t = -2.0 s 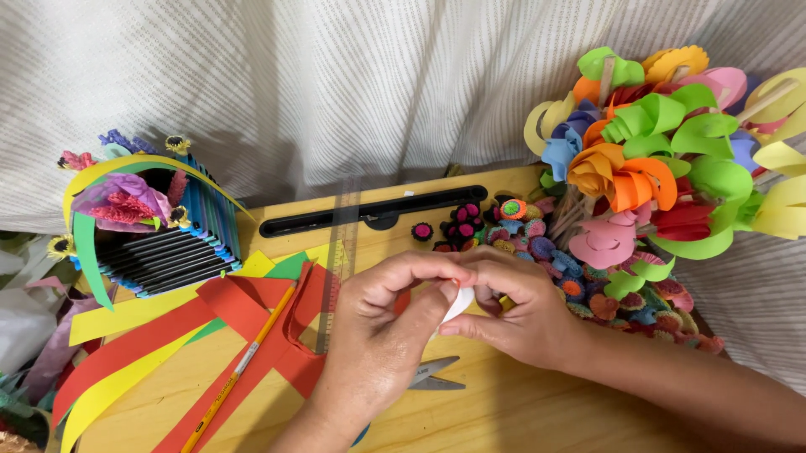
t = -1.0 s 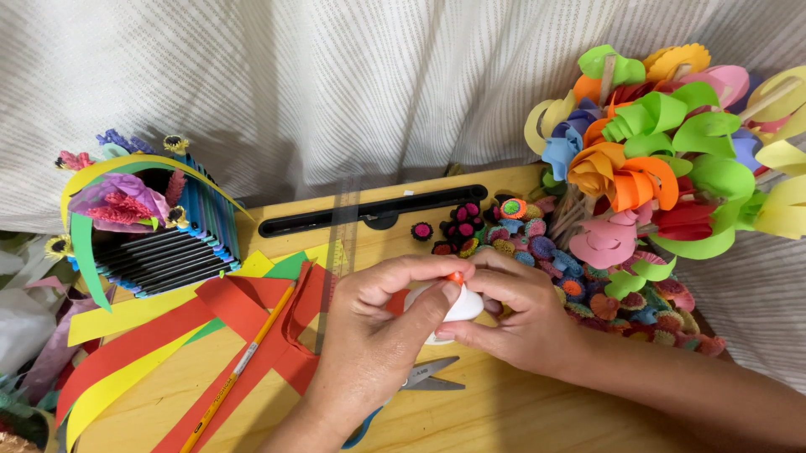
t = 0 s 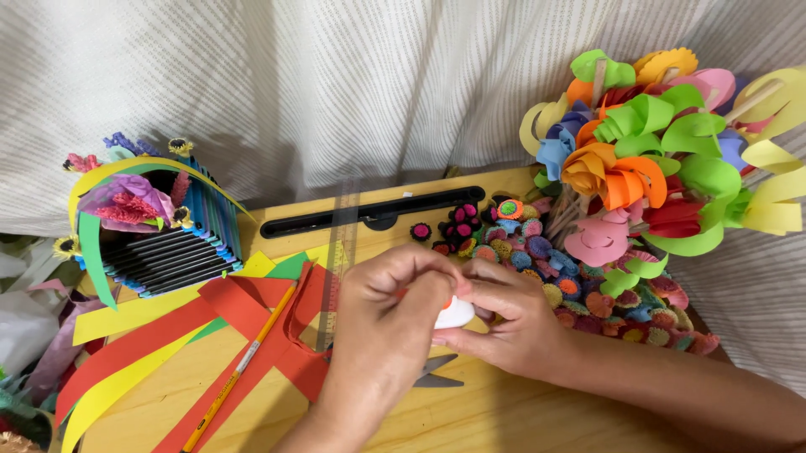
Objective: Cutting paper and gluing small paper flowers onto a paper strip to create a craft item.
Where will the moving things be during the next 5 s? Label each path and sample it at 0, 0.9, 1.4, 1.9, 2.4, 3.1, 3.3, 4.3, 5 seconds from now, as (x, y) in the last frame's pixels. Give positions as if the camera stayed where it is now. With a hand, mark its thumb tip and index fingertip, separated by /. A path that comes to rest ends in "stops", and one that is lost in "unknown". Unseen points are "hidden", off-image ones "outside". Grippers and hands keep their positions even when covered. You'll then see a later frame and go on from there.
white glue bottle with orange cap: (453, 313) (431, 326) (438, 327) (438, 327) (438, 327) (438, 327) (434, 315) (389, 297) (308, 197)
small yellow fringed paper flower: hidden hidden (520, 292) (546, 330) (506, 334) (474, 301) (476, 293) (470, 277) (434, 289)
left hand: (443, 282)/(465, 291) (384, 235)/(363, 188) (433, 297)/(407, 231) (536, 331)/(529, 311) (500, 330)/(491, 363) (472, 355)/(407, 274) (438, 342)/(406, 298) (375, 295)/(381, 275) (359, 216)/(333, 191)
right hand: (429, 334)/(446, 310) (427, 334)/(435, 294) (518, 239)/(453, 239) (629, 322)/(495, 243) (525, 374)/(489, 320) (483, 318)/(474, 285) (484, 313)/(476, 276) (473, 298)/(463, 271) (433, 307)/(426, 276)

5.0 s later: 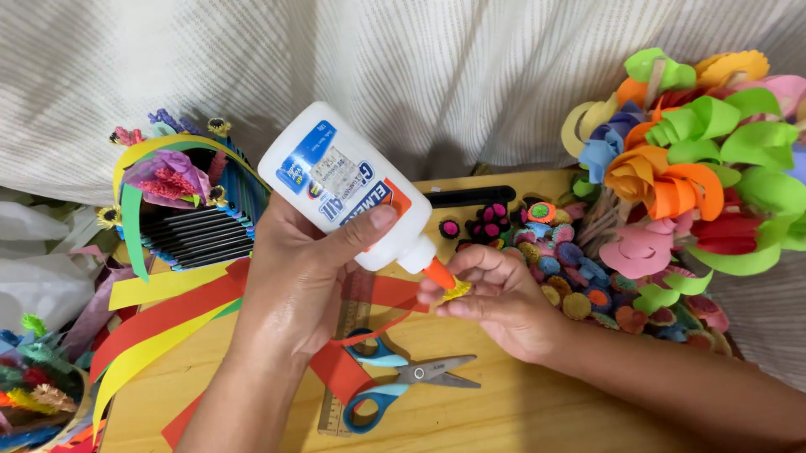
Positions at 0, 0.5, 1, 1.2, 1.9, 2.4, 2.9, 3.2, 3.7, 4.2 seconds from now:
white glue bottle with orange cap: (349, 189) (347, 187) (348, 187) (347, 187) (351, 186) (356, 186) (350, 179) (265, 181) (291, 201) (288, 206)
small yellow fringed paper flower: (456, 291) (455, 291) (453, 294) (454, 294) (455, 291) (457, 284) (435, 314) stops
left hand: (390, 211)/(365, 185) (385, 210)/(355, 183) (383, 211)/(355, 183) (384, 210)/(354, 185) (391, 215)/(351, 185) (414, 227)/(366, 190) (344, 213)/(333, 161) (322, 213)/(312, 204) (286, 230)/(287, 232) (315, 239)/(319, 225)
right hand: (453, 309)/(449, 277) (450, 313)/(455, 277) (452, 316)/(455, 278) (451, 314)/(457, 280) (451, 312)/(458, 278) (455, 306)/(464, 272) (436, 335)/(444, 306) (432, 336)/(436, 309) stops

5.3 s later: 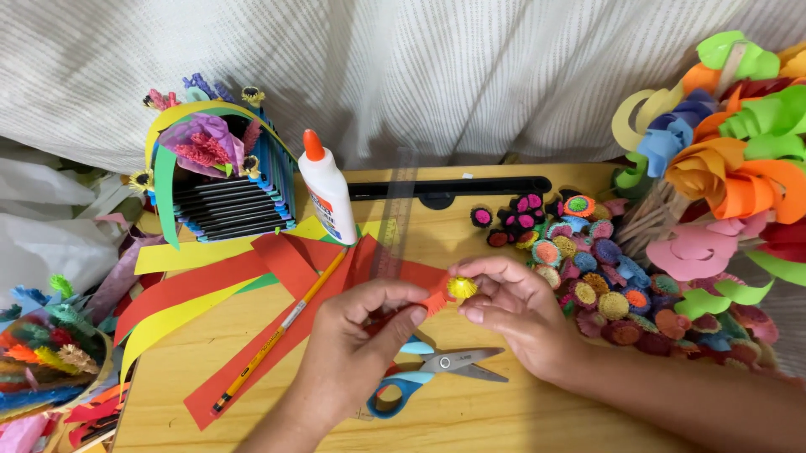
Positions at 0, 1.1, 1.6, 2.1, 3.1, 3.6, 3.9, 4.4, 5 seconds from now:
small yellow fringed paper flower: (461, 288) (453, 316) (453, 321) (450, 321) (452, 322) (451, 318) (452, 319) (453, 322) (454, 342)
narrow red fringed paper strip: (401, 312) (448, 328) (449, 332) (449, 334) (414, 351) (451, 331) (451, 331) (452, 334) (455, 351)
left hand: (424, 314)/(430, 298) (442, 331)/(440, 335) (437, 334)/(437, 345) (437, 332)/(436, 341) (437, 332)/(438, 334) (434, 328)/(432, 333) (432, 325)/(433, 332) (435, 326)/(433, 332) (431, 339)/(467, 307)
right hand: (469, 314)/(463, 276) (462, 333)/(446, 309) (456, 337)/(446, 318) (456, 333)/(449, 319) (458, 335)/(451, 316) (460, 333)/(453, 313) (462, 330)/(454, 314) (466, 332)/(455, 316) (463, 343)/(455, 333)

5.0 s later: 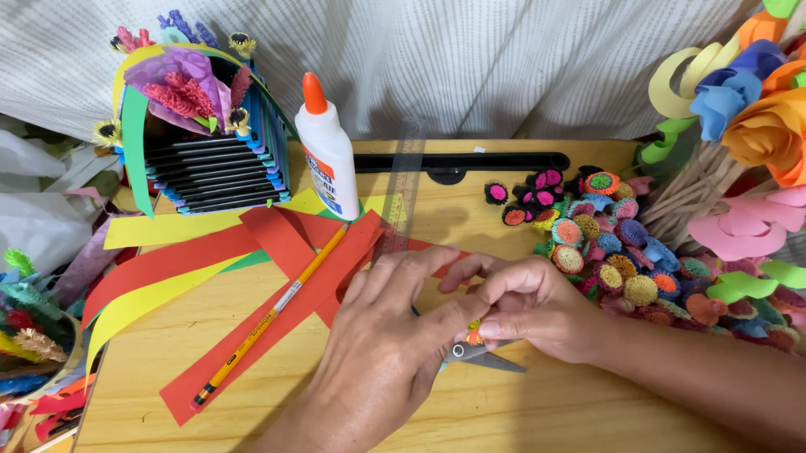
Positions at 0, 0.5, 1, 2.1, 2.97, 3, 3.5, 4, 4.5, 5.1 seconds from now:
small yellow fringed paper flower: (475, 327) (481, 350) (466, 322) (455, 302) (460, 305) (460, 305) (461, 300) (461, 305) (465, 313) (464, 305)
narrow red fringed paper strip: (474, 338) (479, 353) (471, 320) (371, 246) (376, 247) (376, 247) (466, 313) (465, 319) (466, 324) (460, 318)
left hand: (450, 323)/(494, 287) (449, 333)/(497, 323) (456, 320)/(457, 304) (445, 298)/(436, 295) (464, 302)/(444, 295) (463, 300)/(445, 296) (456, 310)/(447, 305) (452, 313)/(444, 303) (459, 310)/(445, 307) (447, 304)/(439, 304)
right hand: (482, 329)/(473, 318) (489, 344)/(481, 342) (478, 322)/(485, 309) (476, 315)/(461, 298) (469, 305)/(464, 300) (469, 305)/(464, 301) (472, 300)/(464, 294) (469, 304)/(463, 297) (471, 312)/(466, 305) (469, 320)/(460, 300)

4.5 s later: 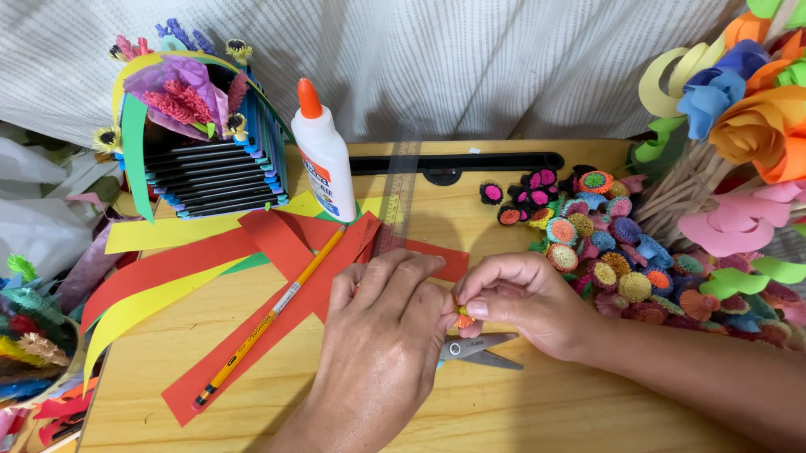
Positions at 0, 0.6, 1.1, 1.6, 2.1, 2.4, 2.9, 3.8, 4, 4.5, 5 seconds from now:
small yellow fringed paper flower: (462, 311) (461, 303) (464, 307) (468, 328) (485, 339) (465, 314) (461, 305) (463, 297) (463, 297) (464, 303) (465, 310)
narrow red fringed paper strip: (463, 322) (457, 316) (461, 318) (419, 311) (437, 326) (470, 306) (387, 240) stops
left hand: (456, 308)/(442, 306) (445, 302)/(437, 302) (439, 307)/(467, 276) (453, 316)/(479, 306) (475, 323)/(486, 318) (455, 301)/(461, 282) (452, 298)/(443, 298) (457, 298)/(448, 298) (458, 302)/(451, 302) (455, 303)/(449, 302) (449, 311)/(460, 292)
right hand: (468, 310)/(464, 303) (467, 318)/(458, 298) (471, 316)/(457, 306) (477, 323)/(465, 319) (488, 334)/(481, 329) (485, 325)/(452, 298) (474, 309)/(462, 298) (470, 297)/(461, 286) (471, 297)/(460, 288) (471, 300)/(460, 299) (470, 313)/(462, 278)

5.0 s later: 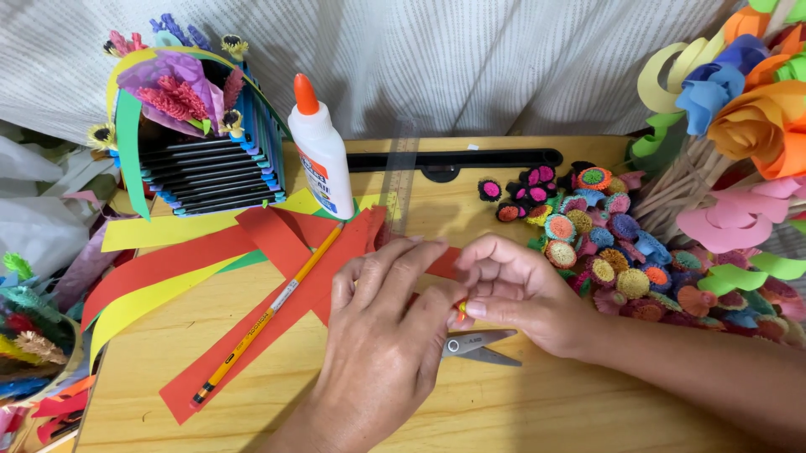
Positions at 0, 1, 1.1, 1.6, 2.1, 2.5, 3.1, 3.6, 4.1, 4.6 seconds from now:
small yellow fringed paper flower: (462, 307) (453, 293) (456, 295) (458, 301) (452, 293) (451, 297) hidden hidden hidden (461, 311)
narrow red fringed paper strip: (384, 237) (439, 298) (443, 300) (454, 305) (455, 298) (455, 303) (456, 320) (441, 316) (459, 323) (459, 324)
left hand: (446, 308)/(458, 289) (451, 297)/(440, 283) (455, 298)/(444, 288) (467, 312)/(442, 303) (445, 308)/(441, 315) (437, 303)/(434, 312) (440, 306)/(437, 312) (449, 317)/(448, 309) (443, 312)/(444, 317) (440, 312)/(442, 316)
right hand: (468, 310)/(460, 275) (472, 306)/(455, 290) (473, 306)/(459, 290) (468, 301)/(461, 292) (469, 297)/(462, 287) (468, 299)/(456, 290) (465, 312)/(453, 307) stops

